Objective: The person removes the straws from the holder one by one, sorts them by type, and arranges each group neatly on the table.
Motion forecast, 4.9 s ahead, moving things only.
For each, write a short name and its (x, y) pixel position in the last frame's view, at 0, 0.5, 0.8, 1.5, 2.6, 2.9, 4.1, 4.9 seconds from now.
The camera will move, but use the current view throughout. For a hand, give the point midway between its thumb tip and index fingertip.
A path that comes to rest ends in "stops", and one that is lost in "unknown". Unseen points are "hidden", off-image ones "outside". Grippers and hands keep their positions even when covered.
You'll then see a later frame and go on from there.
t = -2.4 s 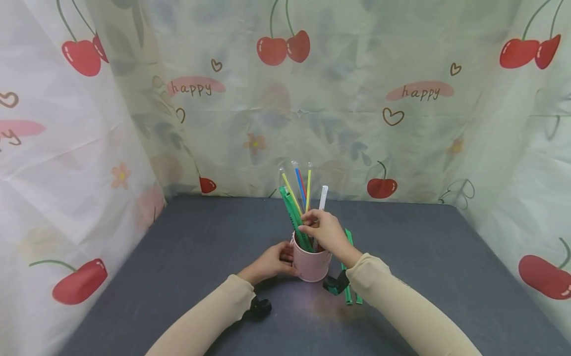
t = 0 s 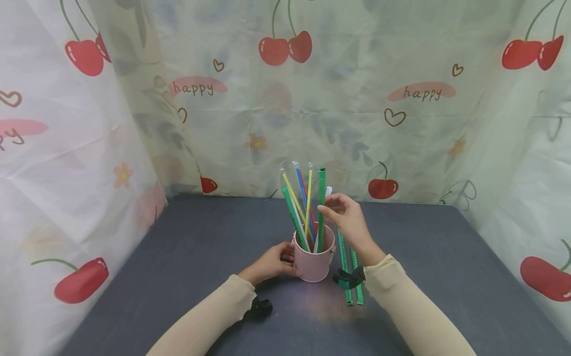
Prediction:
green wrapped straw: (321, 210) (333, 202) (344, 193) (366, 193) (369, 233) (371, 239) (367, 259) (366, 265)
right hand: (320, 203) (332, 191) (345, 184) (366, 183) (367, 215) (367, 221) (362, 241) (362, 247)

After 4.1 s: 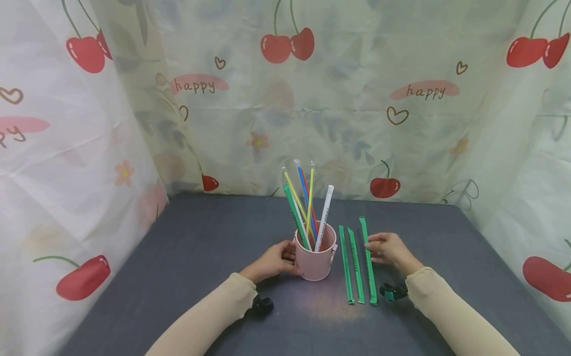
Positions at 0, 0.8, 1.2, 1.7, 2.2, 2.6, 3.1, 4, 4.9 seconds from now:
right hand: (364, 240) (363, 246) (362, 247) (361, 248) (363, 248) (362, 247) (362, 247) (350, 222) (321, 209)

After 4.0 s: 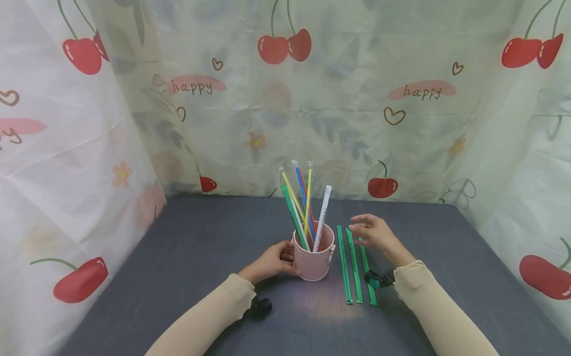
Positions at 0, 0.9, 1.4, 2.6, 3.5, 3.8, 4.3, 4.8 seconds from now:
right hand: (348, 222) (319, 209) (305, 213) (298, 221) (297, 225) (297, 225) (299, 223) (304, 216)

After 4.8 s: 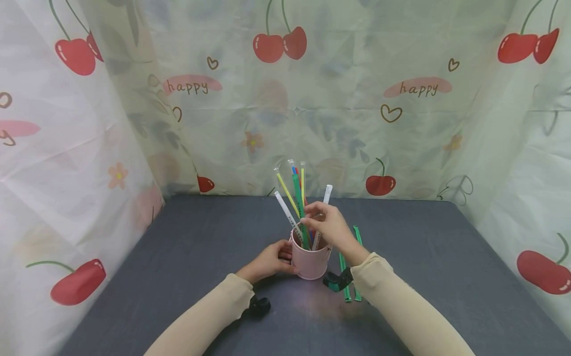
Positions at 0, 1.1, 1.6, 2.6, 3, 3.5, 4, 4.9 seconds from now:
green wrapped straw: (302, 214) (319, 203) (332, 196) (358, 185) (367, 185) (374, 192) (375, 205) (376, 227)
right hand: (301, 215) (319, 199) (332, 190) (358, 182) (367, 181) (370, 185) (372, 194) (372, 209)

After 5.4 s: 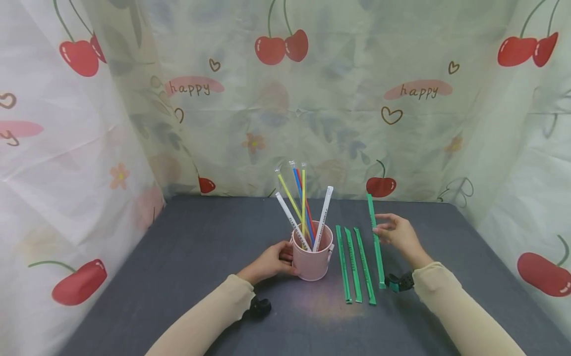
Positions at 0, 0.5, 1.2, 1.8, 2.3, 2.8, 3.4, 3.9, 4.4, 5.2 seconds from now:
green wrapped straw: (376, 239) (375, 251) (374, 260) (374, 265) (374, 266) (374, 266) (375, 266) (375, 266) (375, 266) (386, 304)
right hand: (371, 221) (369, 232) (369, 242) (368, 247) (368, 247) (368, 248) (369, 248) (369, 248) (370, 248) (365, 226)

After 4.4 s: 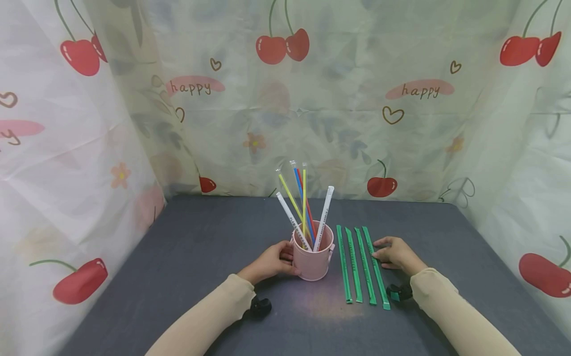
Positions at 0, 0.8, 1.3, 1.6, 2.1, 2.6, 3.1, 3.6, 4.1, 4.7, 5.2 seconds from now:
green wrapped straw: (376, 266) (386, 303) stops
right hand: (371, 248) (366, 226) (348, 212) (339, 207) (331, 203) (327, 208) (325, 210) (325, 212) (325, 212) (328, 208) (331, 204)

